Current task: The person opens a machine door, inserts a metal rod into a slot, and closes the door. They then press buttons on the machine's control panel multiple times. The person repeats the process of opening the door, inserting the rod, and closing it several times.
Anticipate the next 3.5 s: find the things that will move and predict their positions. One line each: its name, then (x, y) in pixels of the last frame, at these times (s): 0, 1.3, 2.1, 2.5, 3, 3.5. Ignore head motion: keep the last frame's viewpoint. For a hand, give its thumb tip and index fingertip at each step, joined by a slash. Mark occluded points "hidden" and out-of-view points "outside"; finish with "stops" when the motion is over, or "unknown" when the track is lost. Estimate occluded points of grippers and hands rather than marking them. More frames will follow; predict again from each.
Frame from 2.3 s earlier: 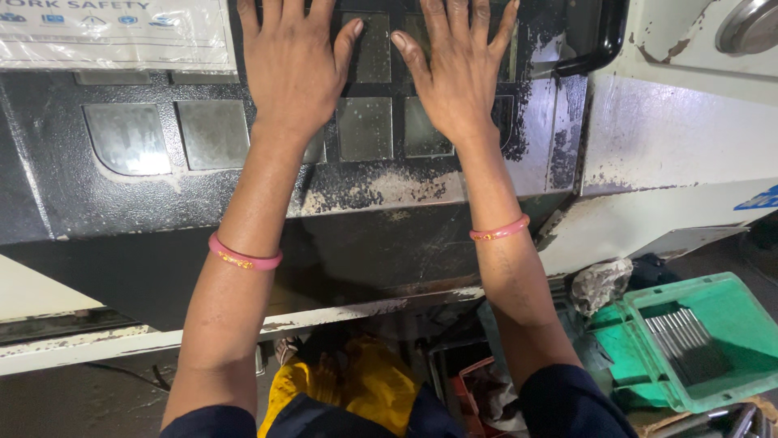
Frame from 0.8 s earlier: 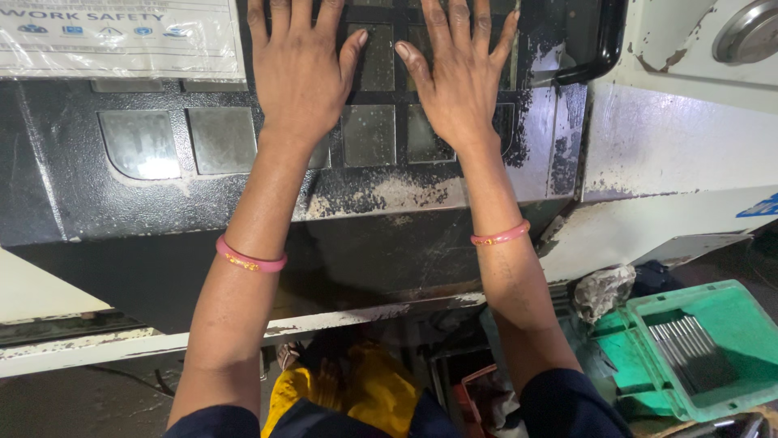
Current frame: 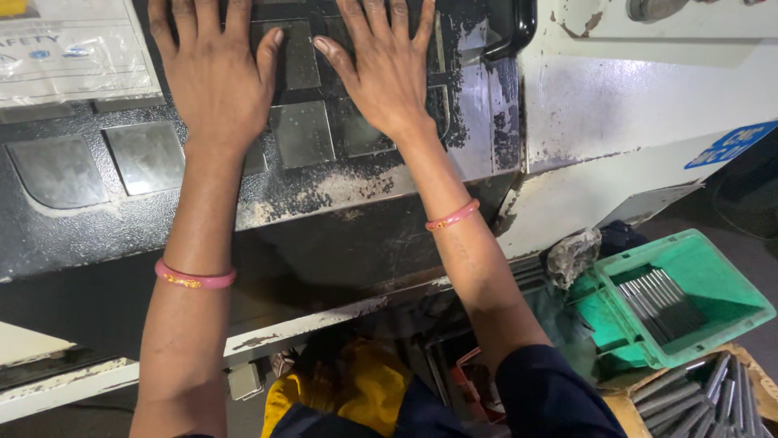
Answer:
left hand: (274, 39)/outside (274, 31)/outside (270, 38)/outside (270, 39)/outside (270, 43)/outside (270, 41)/(246, 16)

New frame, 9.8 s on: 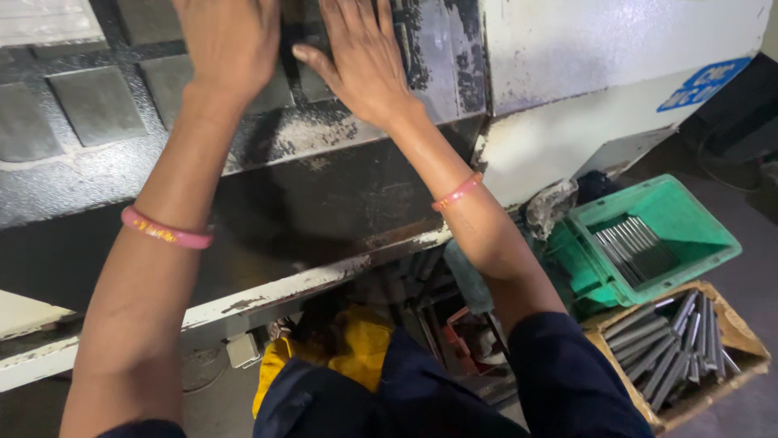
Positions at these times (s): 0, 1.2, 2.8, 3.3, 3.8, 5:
black sliding machine door with grid window: (182, 92) (182, 92) hidden hidden hidden outside
dull steel rod: hidden (503, 247) (466, 210) (362, 210) (169, 54) hidden
right hand: (294, 47)/outside (497, 269)/(491, 252) (484, 202)/(474, 197) (372, 191)/(368, 188) (182, 72)/(184, 73) outside

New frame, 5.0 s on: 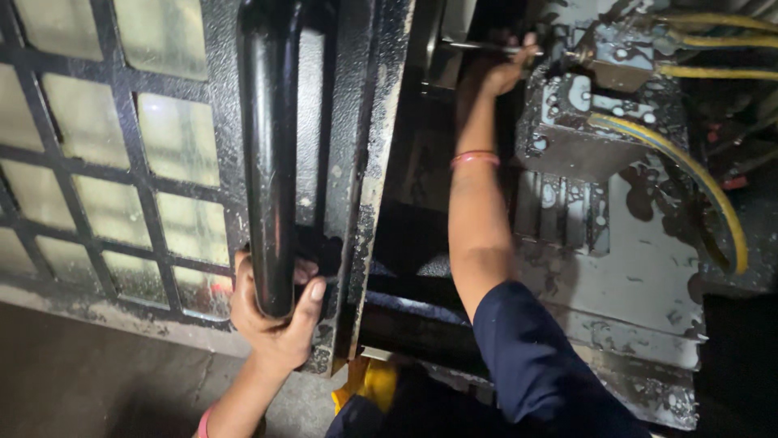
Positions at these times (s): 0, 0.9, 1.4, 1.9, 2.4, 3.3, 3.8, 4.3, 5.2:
black sliding machine door with grid window: (85, 207) (85, 207) (85, 207) (85, 207) (85, 207) (85, 207) (85, 207) (52, 302) hidden
dull steel rod: hidden (468, 82) hidden hidden hidden (469, 17) (469, 17) (469, 17) hidden
shiny machined steel rod: (477, 46) (477, 46) hidden hidden hidden hidden (487, 70) (756, 290) hidden
left hand: (317, 277)/(294, 272) (321, 268)/(297, 258) (363, 225)/(310, 202) unknown
right hand: (565, 28)/(555, 8) outside/(490, 10) unknown

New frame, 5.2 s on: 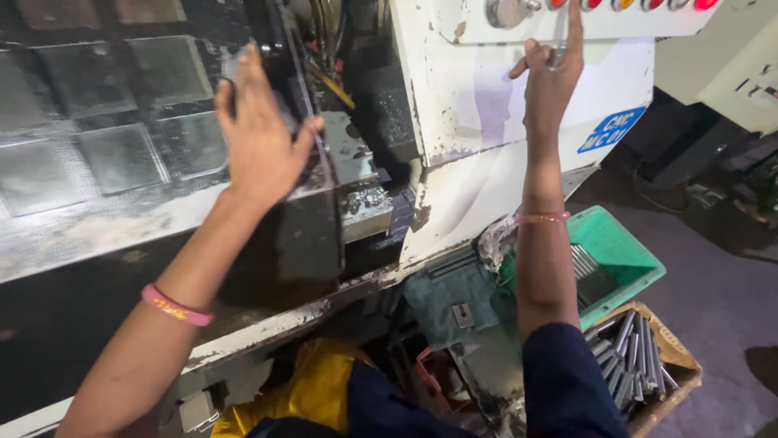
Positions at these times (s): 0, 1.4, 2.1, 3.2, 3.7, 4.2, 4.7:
black sliding machine door with grid window: (55, 164) (71, 134) stops
shiny machined steel rod: (554, 57) (477, 343) (423, 294) (292, 302) (301, 308) (465, 323) (583, 282)
small U-shaped metal gauge: (462, 316) (463, 330) (394, 305) (249, 328) (277, 319) (389, 336) (462, 323)
left hand: (320, 121)/(249, 59) (420, 239)/(401, 193) (349, 295)/(364, 283) (248, 296)/(300, 280) (268, 299)/(310, 293) (371, 309)/(398, 323) (439, 310)/(439, 322)
right hand: (532, 43)/outside (470, 345)/(476, 338) (402, 307)/(404, 310) (299, 312)/(294, 315) (305, 317)/(298, 317) (471, 336)/(476, 338) (570, 283)/(576, 281)

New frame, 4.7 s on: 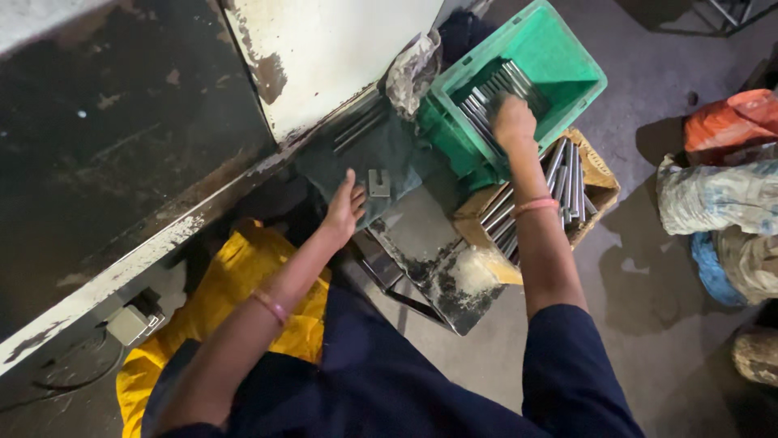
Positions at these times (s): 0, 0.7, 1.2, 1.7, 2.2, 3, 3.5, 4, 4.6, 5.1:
left hand: (350, 165)/(355, 173) (213, 252)/(225, 245) (4, 236)/(9, 203) unknown
right hand: (486, 106)/(492, 102) (481, 120)/(479, 120) (314, 28)/(320, 3) unknown

